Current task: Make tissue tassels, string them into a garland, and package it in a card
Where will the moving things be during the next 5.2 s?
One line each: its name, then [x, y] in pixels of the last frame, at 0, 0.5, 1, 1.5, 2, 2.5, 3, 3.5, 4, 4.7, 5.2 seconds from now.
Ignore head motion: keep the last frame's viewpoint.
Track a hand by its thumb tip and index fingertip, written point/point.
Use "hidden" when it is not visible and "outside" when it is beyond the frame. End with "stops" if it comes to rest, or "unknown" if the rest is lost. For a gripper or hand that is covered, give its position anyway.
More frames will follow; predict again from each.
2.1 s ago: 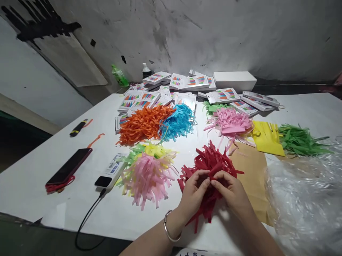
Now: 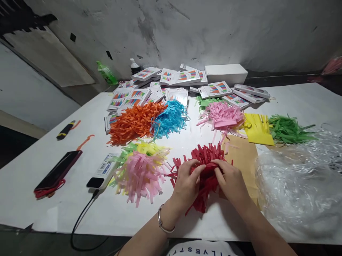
folded stack of red fringed tissue: [205, 171] [190, 174] [176, 108] [195, 115] stops
red fringed tissue tassel: hidden hidden hidden hidden hidden hidden hidden hidden [209, 179] [204, 172] [209, 175]
red fringed tissue tassel: hidden [236, 166] [249, 176] [235, 183] [222, 191] [242, 182] [214, 184] [209, 179] [209, 187] [205, 180] [209, 186]
left hand: [196, 174]/[206, 166] [174, 168]/[176, 166] [165, 89]/[160, 88] [232, 174]/[237, 173] [224, 171]/[214, 159] [243, 201]/[245, 196] [180, 167]/[186, 157] [201, 192]/[204, 192] [200, 175]/[199, 178] [195, 162]/[196, 162] [202, 177]/[200, 179]
right hand: [217, 166]/[210, 162] [255, 160]/[250, 152] [271, 176]/[270, 173] [244, 181]/[236, 171] [244, 200]/[228, 186] [270, 167]/[261, 156] [217, 194]/[208, 184] [219, 198]/[212, 191] [217, 181]/[217, 186] [216, 180]/[211, 182] [217, 182]/[212, 183]

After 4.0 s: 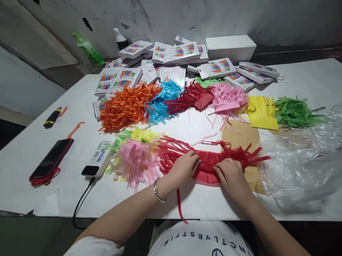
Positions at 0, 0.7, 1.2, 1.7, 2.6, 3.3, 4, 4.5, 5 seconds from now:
red fringed tissue tassel: [207, 165] [203, 158] [208, 161] [205, 164] [204, 163] [207, 164] [204, 164] [206, 168] [207, 167]
red fringed tissue tassel: [207, 174] [203, 166] [207, 172] [205, 172] [205, 170] [207, 173] stops
left hand: [199, 161]/[198, 165] [193, 149]/[194, 148] [201, 163]/[199, 165] [191, 162]/[196, 154] [196, 158]/[193, 162] [199, 165]/[198, 167] stops
right hand: [216, 167]/[216, 172] [215, 166]/[210, 167] [216, 168]/[211, 169] [217, 169]/[212, 168] [215, 161]/[213, 164] [219, 166]/[215, 168] [212, 165]/[210, 169] [215, 168]/[212, 171] [216, 165]/[216, 169]

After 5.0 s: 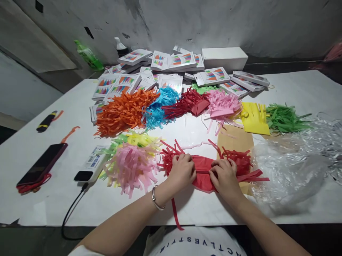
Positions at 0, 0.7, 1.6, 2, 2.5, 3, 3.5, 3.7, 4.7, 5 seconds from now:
red fringed tissue tassel: [203, 171] [204, 167] [300, 166] [244, 170] [224, 187] [226, 190] [237, 197] [236, 198] [228, 196] [221, 192]
red fringed tissue tassel: [203, 178] [203, 178] [205, 167] [206, 162] stops
left hand: [194, 169]/[193, 171] [200, 171]/[201, 174] unknown
right hand: [211, 169]/[212, 173] [209, 167]/[206, 170] [306, 168]/[304, 163] [277, 188]/[271, 183] [267, 184]/[269, 178] [275, 182]/[264, 180] [276, 189]/[270, 196] [275, 189]/[269, 196] [259, 187]/[252, 189] [244, 187]/[238, 192]

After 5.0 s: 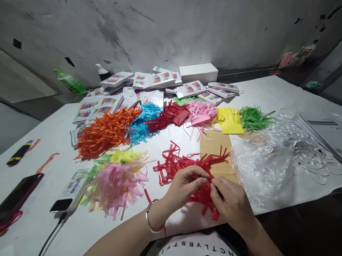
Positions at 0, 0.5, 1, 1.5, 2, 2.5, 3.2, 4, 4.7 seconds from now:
red fringed tissue tassel: [206, 196] [200, 203] [195, 209] [190, 215] [89, 215] stops
red fringed tissue tassel: [185, 166] [185, 166] [185, 166] [185, 166] [185, 176] [193, 180] [192, 179] [192, 179] [183, 186]
left hand: [209, 180]/[208, 179] [197, 185]/[197, 184] [188, 198]/[186, 201] [159, 195]/[161, 200] [134, 174]/[139, 165] [182, 192]/[185, 186] [185, 199]/[185, 188] [178, 188]/[183, 190] [168, 174]/[168, 168]
right hand: [214, 185]/[210, 190] [201, 187]/[200, 193] [188, 199]/[184, 201] [178, 205]/[176, 202] [189, 192]/[182, 191] [234, 174]/[233, 165] [206, 185]/[204, 186] [233, 175]/[231, 165] [199, 198]/[189, 196]

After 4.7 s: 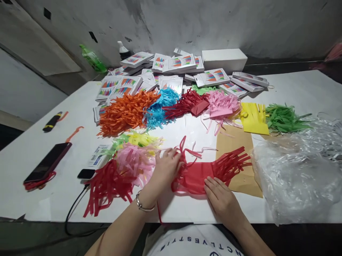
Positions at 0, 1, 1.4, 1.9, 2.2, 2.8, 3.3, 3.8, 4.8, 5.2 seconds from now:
red fringed tissue tassel: [198, 177] [199, 169] [198, 168] [203, 173] [200, 174] [196, 175] [203, 175] [201, 173] [203, 178] [200, 178]
left hand: [183, 162]/[183, 157] [186, 163]/[189, 165] [186, 161]/[188, 160] [195, 176]/[198, 175] [191, 172]/[192, 173] [182, 167]/[182, 170] [198, 180]/[199, 183] [192, 169]/[189, 175] [193, 178]/[192, 182] [192, 174]/[194, 177]
right hand: [214, 193]/[203, 188] [209, 163]/[211, 170] [206, 176]/[201, 173] [207, 180]/[204, 180] [210, 180]/[205, 179] [211, 181]/[205, 179] [209, 182]/[205, 180] [212, 168]/[214, 173] [216, 178]/[213, 181] [213, 178]/[208, 180]

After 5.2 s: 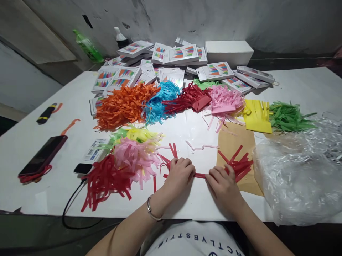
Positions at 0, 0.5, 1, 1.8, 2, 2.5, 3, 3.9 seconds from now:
red fringed tissue tassel: [200, 176] [199, 177] [204, 180] [209, 182] [212, 194] [242, 201] [268, 213] [258, 215]
left hand: [192, 171]/[194, 175] [196, 174]/[196, 179] [196, 174]/[195, 179] [207, 183]/[209, 187] [223, 192]/[215, 191] [249, 182]/[246, 182] [273, 166]/[273, 169] [274, 165]/[276, 167]
right hand: [213, 177]/[208, 178] [205, 177]/[204, 183] [215, 180]/[212, 184] [216, 183]/[209, 182] [224, 186]/[219, 186] [254, 187]/[251, 182] [280, 207]/[273, 209] [279, 204]/[269, 203]

